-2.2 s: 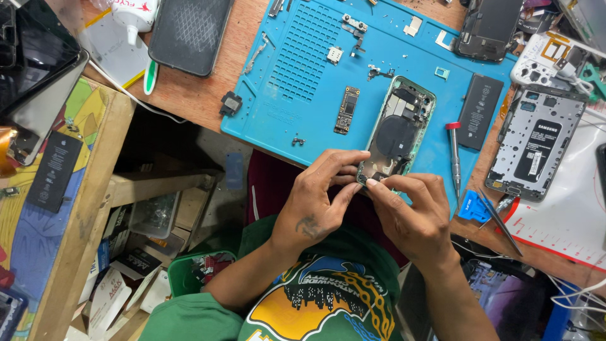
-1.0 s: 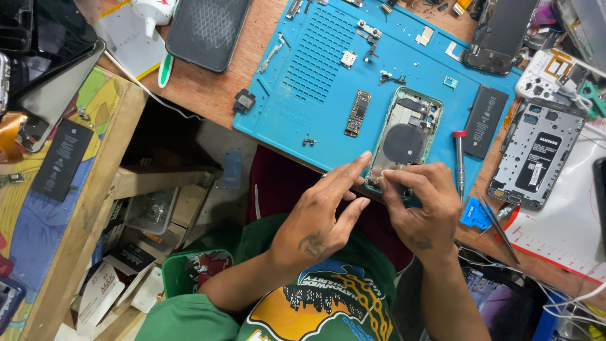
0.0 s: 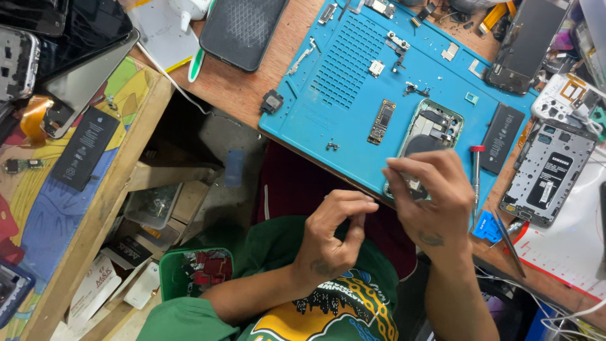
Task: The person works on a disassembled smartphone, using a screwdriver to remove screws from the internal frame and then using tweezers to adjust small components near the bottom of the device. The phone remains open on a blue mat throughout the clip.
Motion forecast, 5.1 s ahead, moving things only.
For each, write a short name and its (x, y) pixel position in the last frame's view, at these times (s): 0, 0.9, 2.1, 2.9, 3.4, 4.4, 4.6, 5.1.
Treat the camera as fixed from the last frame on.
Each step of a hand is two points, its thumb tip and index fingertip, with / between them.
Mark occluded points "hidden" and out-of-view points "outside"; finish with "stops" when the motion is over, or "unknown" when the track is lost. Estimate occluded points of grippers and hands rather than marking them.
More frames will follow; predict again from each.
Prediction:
small black metal bracket: (332, 146) (337, 147) (392, 190) (397, 191) (397, 190) (401, 191) stops
left hand: (361, 217)/(373, 205) (322, 198)/(326, 195) (381, 196)/(385, 184) (382, 196)/(386, 183) (389, 193)/(394, 181) (392, 205)/(396, 187) (390, 204)/(397, 186) (332, 153)/(345, 171)
right hand: (386, 172)/(394, 162) (342, 153)/(345, 145) (398, 200)/(404, 191) (404, 202)/(413, 196) (399, 200)/(408, 196) (406, 201)/(412, 193) (406, 201)/(410, 192) (411, 198)/(415, 192)

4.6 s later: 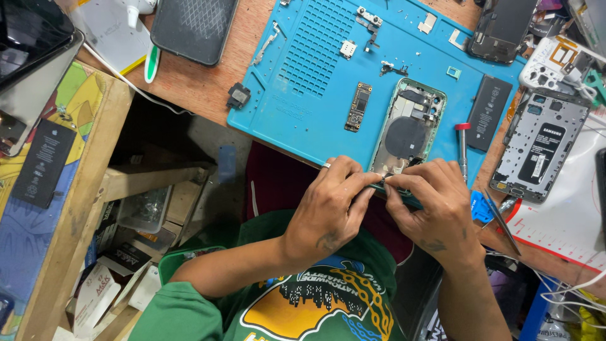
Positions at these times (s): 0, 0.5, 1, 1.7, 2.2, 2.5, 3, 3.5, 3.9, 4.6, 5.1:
left hand: (370, 194)/(376, 175) (298, 147)/(314, 165) (229, 151)/(255, 169) (358, 193)/(362, 189) (367, 193)/(373, 178) (368, 194)/(375, 177) (367, 191)/(375, 177) (366, 189)/(374, 176) (365, 190)/(373, 176) (367, 191)/(373, 177) (367, 195)/(375, 179)

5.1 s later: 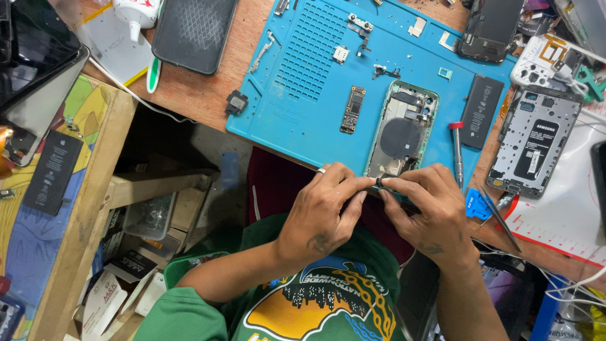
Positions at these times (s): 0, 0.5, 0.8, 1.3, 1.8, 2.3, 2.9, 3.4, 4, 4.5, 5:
left hand: (363, 197)/(371, 180) (364, 195)/(370, 178) (364, 195)/(370, 178) (364, 196)/(370, 178) (365, 195)/(371, 177) (367, 197)/(371, 181) (364, 194)/(371, 180) (361, 190)/(365, 180) (382, 182)/(376, 175) (382, 172)/(376, 168) (371, 183)/(365, 177)

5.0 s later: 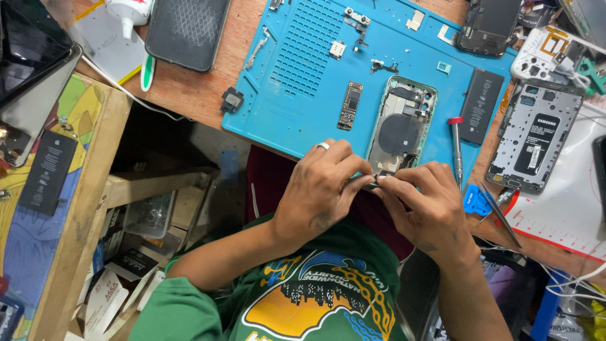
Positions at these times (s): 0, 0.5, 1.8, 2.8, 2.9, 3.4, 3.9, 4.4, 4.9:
disassembled gray Samsung phone: (534, 136) (534, 136) (534, 136) (534, 136) (534, 136) (545, 136) (531, 121) stops
right hand: (379, 193)/(383, 179) (379, 191)/(383, 179) (379, 190)/(386, 176) (557, 171)/(563, 162) (563, 175)/(570, 168) (528, 209)/(517, 192) (544, 189)/(549, 181) (555, 186)/(563, 180) (562, 130)/(586, 118)

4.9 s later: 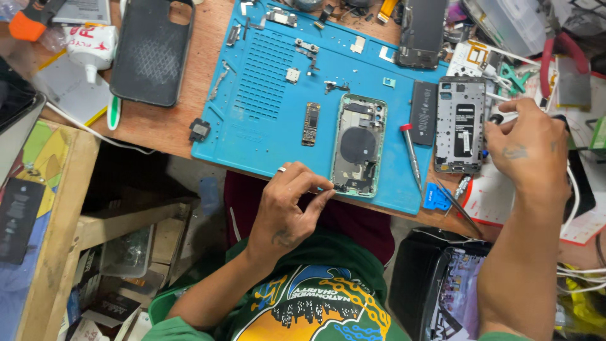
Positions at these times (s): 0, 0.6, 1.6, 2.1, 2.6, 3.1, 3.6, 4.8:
silver screwdriver with black cap: (492, 124) (503, 134) (437, 166) (432, 144) (278, 123) (275, 128) (378, 144) (405, 146)
left hand: (330, 193)/(327, 186) (327, 193)/(321, 190) (314, 185)/(309, 179) (269, 174)/(259, 172) (263, 174)/(255, 169) (261, 174)/(254, 167) (308, 169)/(293, 148) (338, 160)/(334, 154)
right hand: (489, 125)/(505, 113) (512, 121)/(547, 102) (439, 167)/(459, 156) (407, 149)/(477, 114) (268, 131)/(278, 81) (266, 138)/(272, 87) (361, 151)/(422, 113) (388, 151)/(458, 121)

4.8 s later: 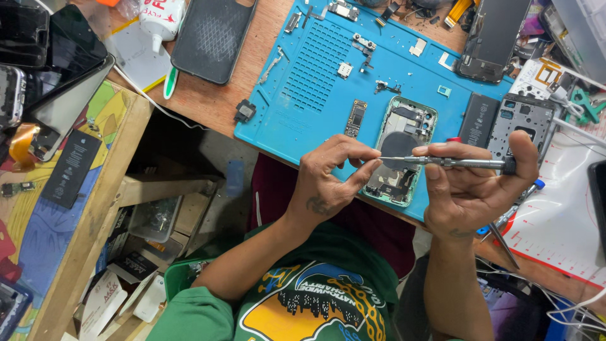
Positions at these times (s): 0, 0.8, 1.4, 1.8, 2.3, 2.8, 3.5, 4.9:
silver screwdriver with black cap: (451, 162) (448, 164) (447, 163) (446, 165) (434, 200) (418, 197) (413, 196) (402, 196)
left hand: (377, 164)/(374, 157) (376, 168)/(376, 160) (375, 169)/(374, 160) (378, 173)/(372, 156) (365, 201)/(364, 178) (365, 204)/(367, 178) (367, 204)/(368, 183) (363, 202)/(364, 185)
right hand: (430, 164)/(515, 146) (428, 165)/(510, 143) (425, 163)/(506, 136) (425, 163)/(505, 141) (414, 201)/(478, 180) (397, 199)/(446, 174) (391, 199)/(435, 173) (385, 178)/(379, 163)

